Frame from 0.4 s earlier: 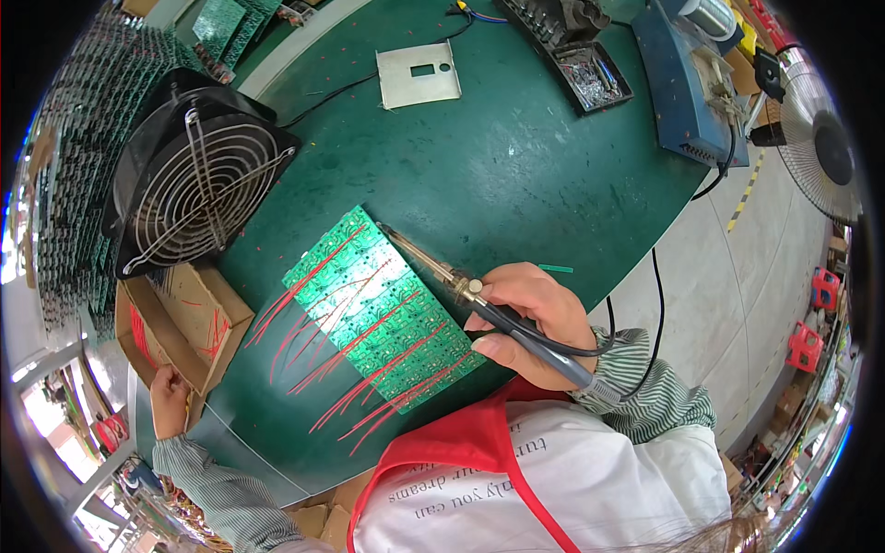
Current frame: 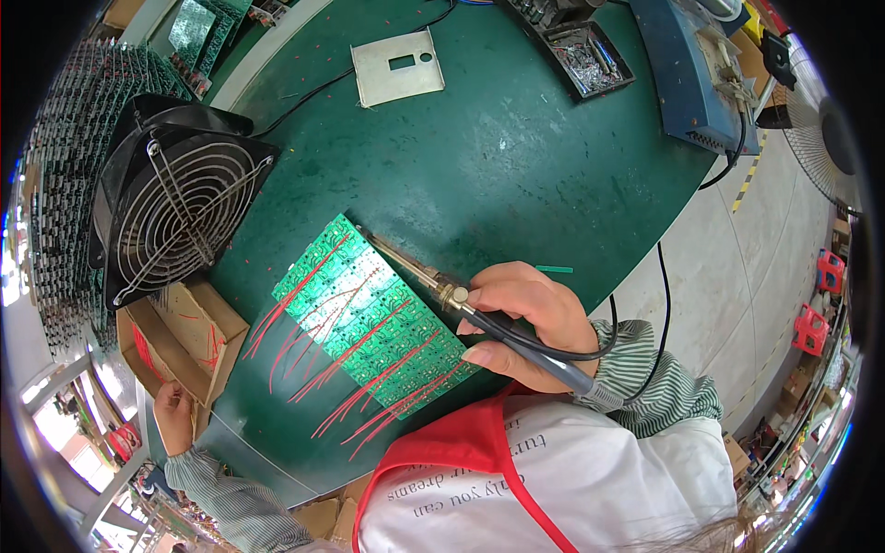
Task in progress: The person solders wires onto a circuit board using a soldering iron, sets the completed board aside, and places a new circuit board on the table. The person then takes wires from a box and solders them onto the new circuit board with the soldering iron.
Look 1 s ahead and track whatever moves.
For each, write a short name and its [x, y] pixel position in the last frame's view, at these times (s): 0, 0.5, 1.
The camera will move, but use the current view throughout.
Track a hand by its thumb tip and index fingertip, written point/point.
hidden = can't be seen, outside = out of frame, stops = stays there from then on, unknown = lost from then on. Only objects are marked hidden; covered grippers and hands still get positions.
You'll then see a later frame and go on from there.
soldering iron: [481, 318] [490, 325] [551, 322]
bunch of yellow wires: hidden [178, 399] [210, 431]
left hand: [186, 393]/[184, 388] [172, 386]/[172, 382] [211, 429]/[209, 421]
right hand: [464, 360]/[469, 296] [473, 366]/[477, 305] [532, 365]/[546, 305]

